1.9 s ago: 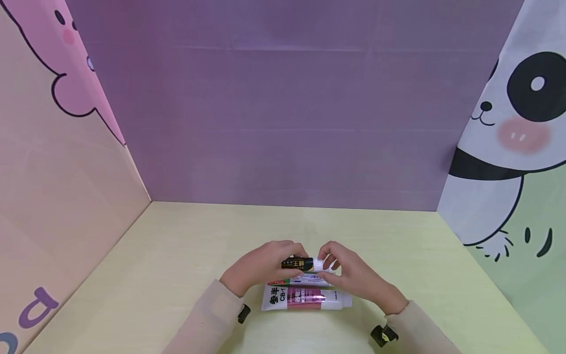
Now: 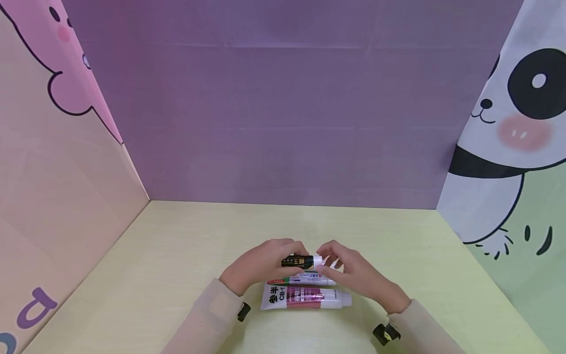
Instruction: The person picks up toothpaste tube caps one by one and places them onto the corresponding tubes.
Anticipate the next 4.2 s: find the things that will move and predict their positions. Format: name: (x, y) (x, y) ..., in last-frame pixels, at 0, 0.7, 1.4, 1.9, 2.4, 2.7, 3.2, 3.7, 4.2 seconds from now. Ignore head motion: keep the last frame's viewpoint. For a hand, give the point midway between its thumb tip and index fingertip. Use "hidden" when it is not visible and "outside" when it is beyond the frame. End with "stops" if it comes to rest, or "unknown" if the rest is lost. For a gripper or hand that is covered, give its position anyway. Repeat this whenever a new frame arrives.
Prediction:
black toothpaste tube: (285, 262) (286, 262) (287, 261) (288, 260) (290, 261) (295, 258) (297, 257) (299, 252) hidden
small white toothpaste cap: (317, 263) (320, 263) (320, 261) (320, 261) (323, 261) (332, 256) (334, 256) (333, 252) hidden
left hand: (296, 264) (297, 264) (297, 263) (298, 262) (291, 264) (278, 259) (267, 258) (267, 252) unknown
right hand: (309, 259) (309, 263) (309, 261) (306, 261) (310, 262) (318, 259) (321, 259) (319, 254) unknown

